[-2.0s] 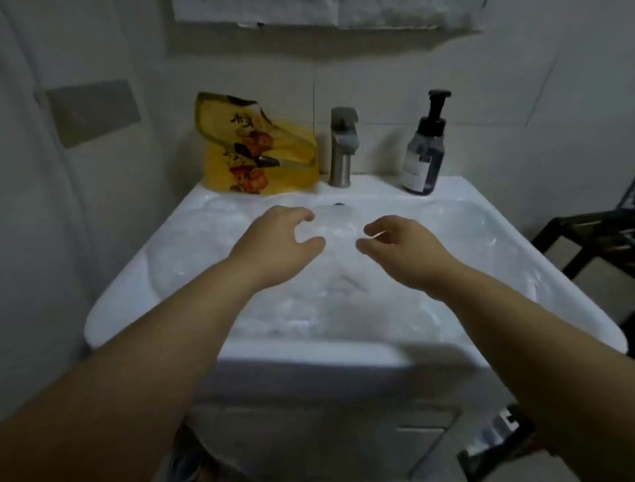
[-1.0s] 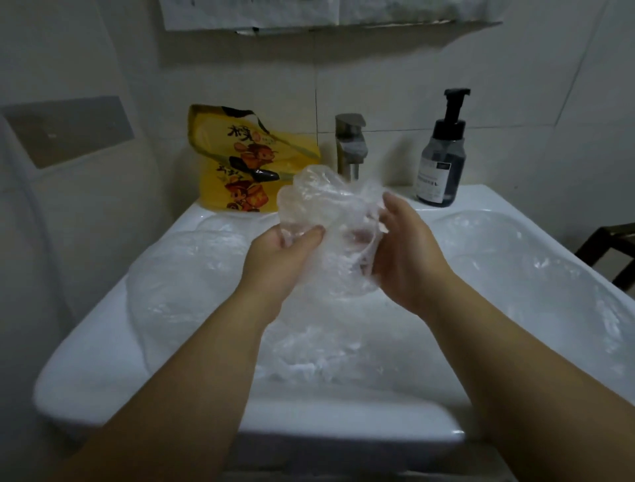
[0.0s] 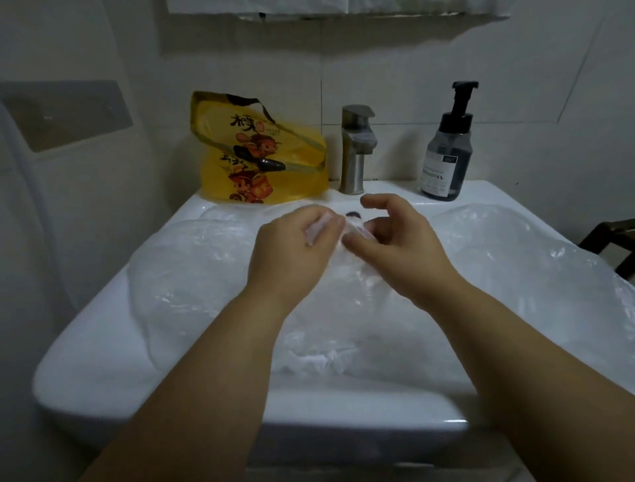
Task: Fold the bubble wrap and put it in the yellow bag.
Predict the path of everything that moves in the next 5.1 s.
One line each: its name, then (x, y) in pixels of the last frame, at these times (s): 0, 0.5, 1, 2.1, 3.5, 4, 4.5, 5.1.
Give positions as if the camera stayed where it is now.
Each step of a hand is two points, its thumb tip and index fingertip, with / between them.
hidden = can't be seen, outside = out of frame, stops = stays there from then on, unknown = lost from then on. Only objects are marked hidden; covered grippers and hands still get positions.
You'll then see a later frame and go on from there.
clear crinkled plastic wrap: (337, 253) (363, 239) (363, 238) (341, 231) (346, 232) (320, 213) (298, 197) (276, 200)
left hand: (340, 209)/(341, 208) (354, 224)/(340, 233) (305, 209)/(298, 163) (289, 196)/(296, 185) (298, 192)/(317, 212) (277, 218)/(280, 185) (314, 212)/(311, 206) (303, 194)/(316, 196)
right hand: (341, 228)/(356, 194) (400, 203)/(412, 189) (378, 208)/(376, 213) (396, 191)/(398, 175) (405, 181)/(400, 188) (364, 228)/(363, 221) (334, 239)/(331, 234) (322, 268)/(318, 270)

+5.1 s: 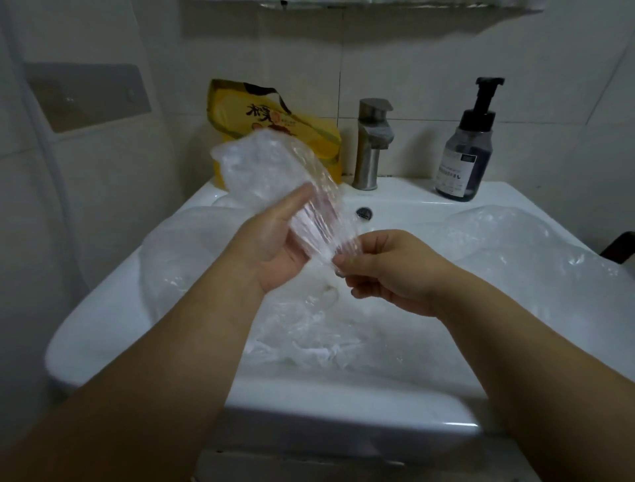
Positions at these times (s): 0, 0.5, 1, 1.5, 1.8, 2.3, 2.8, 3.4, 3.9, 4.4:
clear crinkled plastic wrap: (288, 191) (323, 208) (323, 209) (325, 211) (345, 220) (357, 215) (348, 220) (350, 220) (351, 242) (361, 227)
left hand: (315, 186)/(328, 189) (285, 185)/(296, 196) (292, 205)/(292, 207) (312, 244)/(326, 213) (319, 254)/(352, 206) (369, 238)/(362, 216) (337, 213)/(338, 200) (326, 218)/(341, 199) (343, 240)/(345, 227) (350, 222)/(350, 221)
right hand: (330, 262)/(326, 263) (374, 212)/(332, 204) (355, 251)/(356, 175) (323, 234)/(325, 242) (343, 210)/(356, 214) (363, 203)/(362, 199) (352, 229)/(345, 218) (370, 221)/(373, 211) (353, 236)/(362, 221) (366, 214)/(364, 209)

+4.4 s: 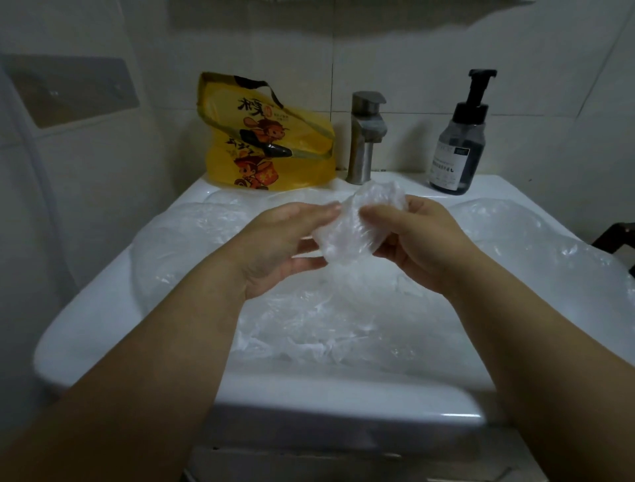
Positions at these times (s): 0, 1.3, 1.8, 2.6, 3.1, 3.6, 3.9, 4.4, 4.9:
clear crinkled plastic wrap: (355, 221) (369, 218) (353, 216) (339, 212) (327, 202) (305, 204) (310, 219) (297, 205) (282, 119)
left hand: (344, 216)/(344, 216) (365, 248)/(366, 245) (347, 201)/(348, 215) (325, 214)/(328, 201) (309, 173)/(324, 186) (336, 190)/(368, 204) (300, 171)/(318, 186) (254, 155)/(278, 170) (213, 95)/(226, 115)
right hand: (360, 208)/(358, 202) (380, 171)/(356, 192) (350, 224)/(353, 203) (364, 214)/(360, 203) (350, 217)/(347, 209) (323, 228)/(313, 238) (322, 239)/(319, 246) (320, 215)/(315, 221) (310, 116)/(306, 118)

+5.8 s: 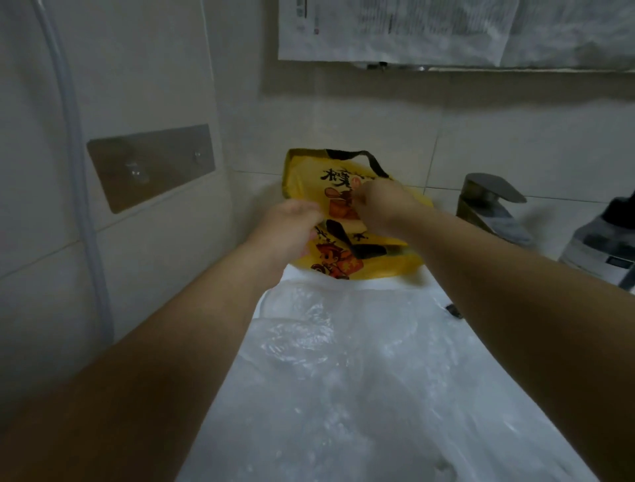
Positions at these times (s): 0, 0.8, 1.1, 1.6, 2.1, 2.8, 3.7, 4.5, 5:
clear crinkled plastic wrap: hidden (420, 461) (448, 382) (441, 351) (465, 359) (470, 376) (450, 367) (470, 381) (450, 389)
left hand: (321, 209)/(323, 204) (415, 376)/(417, 363) (423, 384)/(416, 333) (447, 329)/(423, 347) (439, 324)/(425, 316) (416, 310)/(417, 317) (486, 379)/(447, 340) (466, 336)/(460, 348) (431, 370)/(439, 323)
right hand: (359, 196)/(353, 201) (411, 460)/(417, 398) (473, 369)/(458, 368) (481, 369)/(476, 341) (524, 354)/(522, 360) (551, 324)/(530, 338) (491, 389)/(450, 353) (466, 397)/(474, 337) (489, 368)/(472, 377)

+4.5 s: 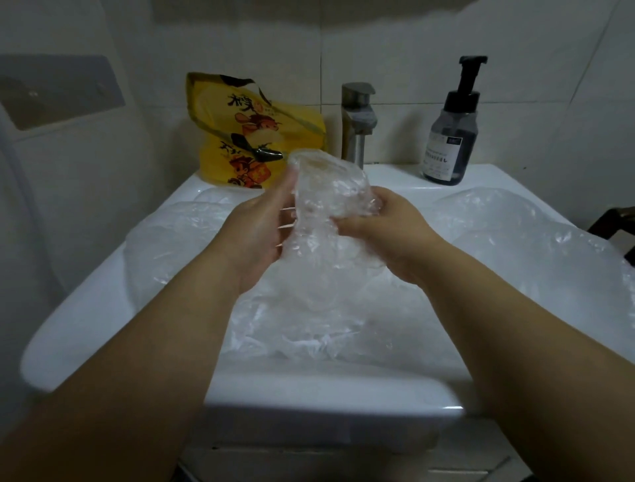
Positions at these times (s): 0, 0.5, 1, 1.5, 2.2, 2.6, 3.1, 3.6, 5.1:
clear crinkled plastic wrap: (330, 219) (321, 231) (327, 222) (306, 172) (313, 159) (328, 188) (316, 192) (307, 197) (323, 200)
left hand: (303, 169)/(320, 195) (299, 211)/(307, 183) (305, 197)/(321, 218) (291, 199)/(296, 174) (276, 180)/(284, 165) (276, 170)/(295, 175) (266, 173)/(294, 169) (250, 157)/(282, 159) (270, 183)/(281, 162)
right hand: (321, 223)/(337, 193) (340, 205)/(333, 218) (369, 159)/(348, 173) (345, 177)/(345, 215) (371, 183)/(363, 170) (365, 194)/(344, 173) (381, 168)/(353, 163) (374, 178)/(347, 182) (369, 187)/(373, 159)

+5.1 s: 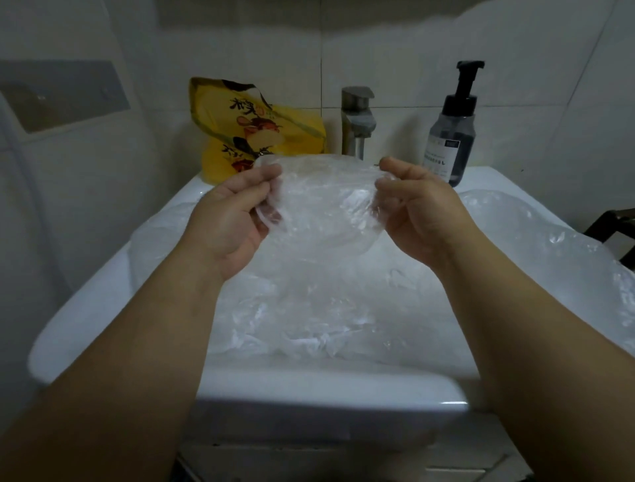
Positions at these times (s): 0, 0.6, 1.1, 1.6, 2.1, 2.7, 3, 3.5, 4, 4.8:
clear crinkled plastic wrap: (322, 202) (323, 204) (341, 210) (336, 195) (342, 192) (324, 190) (304, 189) (269, 155) (263, 191) (293, 219)
left hand: (271, 185)/(281, 165) (284, 194)/(281, 195) (316, 213)/(316, 215) (301, 197)/(297, 195) (304, 200)/(309, 201) (285, 202)/(286, 197) (298, 183)/(304, 184) (351, 206)/(355, 214) (264, 165)/(278, 165) (286, 207)/(290, 213)
right hand: (368, 189)/(371, 161) (368, 178)/(367, 175) (383, 168)/(374, 164) (328, 190)/(323, 198) (339, 189)/(323, 189) (363, 169)/(371, 168) (336, 187)/(331, 183) (314, 217)/(304, 221) (313, 245)/(314, 252) (296, 246)/(287, 234)

